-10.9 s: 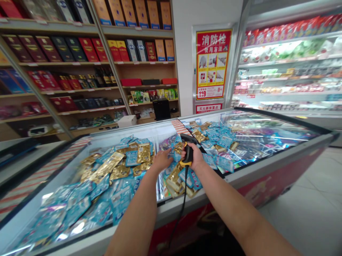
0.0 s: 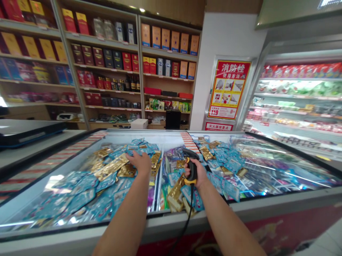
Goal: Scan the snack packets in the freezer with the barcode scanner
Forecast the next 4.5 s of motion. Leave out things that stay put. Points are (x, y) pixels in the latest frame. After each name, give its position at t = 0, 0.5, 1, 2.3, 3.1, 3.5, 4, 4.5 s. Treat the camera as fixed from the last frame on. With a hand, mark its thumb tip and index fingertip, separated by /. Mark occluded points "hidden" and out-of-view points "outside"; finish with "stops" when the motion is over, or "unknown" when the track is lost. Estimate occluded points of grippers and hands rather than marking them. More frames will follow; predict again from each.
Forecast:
blue snack packet: (154, 153) (135, 153) (135, 153) (135, 153) hidden hidden hidden hidden
gold snack packet: hidden (181, 164) (179, 158) (171, 153) (147, 152) (133, 151) stops

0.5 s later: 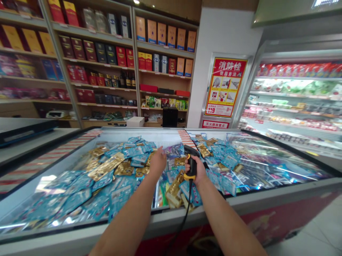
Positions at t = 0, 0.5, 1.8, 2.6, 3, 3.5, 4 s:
gold snack packet: (180, 161) (177, 156) (169, 151) (144, 150) (130, 149) stops
left hand: (164, 153)/(163, 147) (173, 158)/(171, 153) (161, 153)/(161, 151) unknown

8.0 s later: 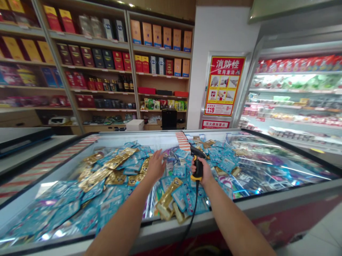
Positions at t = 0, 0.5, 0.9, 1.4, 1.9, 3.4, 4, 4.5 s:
black and yellow barcode scanner: (198, 164) (197, 164) (197, 164) (197, 167) (196, 168) (206, 162) (201, 165) (198, 167)
blue snack packet: hidden (180, 152) (174, 152) (169, 153) (170, 153) (134, 159) (139, 162) (139, 162)
blue snack packet: hidden hidden (182, 170) (182, 170) (182, 170) (182, 170) (180, 164) (172, 157)
left hand: (165, 160)/(166, 153) (184, 155)/(176, 149) (173, 155)/(170, 151) (168, 156)/(167, 154) (168, 156)/(169, 154) (143, 156)/(131, 152) (178, 170)/(175, 159) (169, 161)/(167, 156)
right hand: (198, 158)/(196, 159) (196, 157)/(194, 159) (197, 157)/(194, 159) (195, 159)/(192, 161) (193, 160)/(192, 163) (206, 157)/(205, 158) (200, 157)/(198, 159) (196, 160)/(194, 162)

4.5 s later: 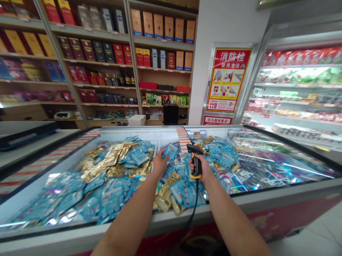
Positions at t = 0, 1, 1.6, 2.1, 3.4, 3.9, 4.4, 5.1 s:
blue snack packet: (171, 152) (173, 153) (148, 148) hidden (139, 150) stops
blue snack packet: hidden hidden hidden (170, 172) (171, 168) (165, 155) (167, 155) (170, 155)
left hand: (168, 156)/(166, 151) (169, 156)/(168, 152) (149, 149)/(142, 147) unknown

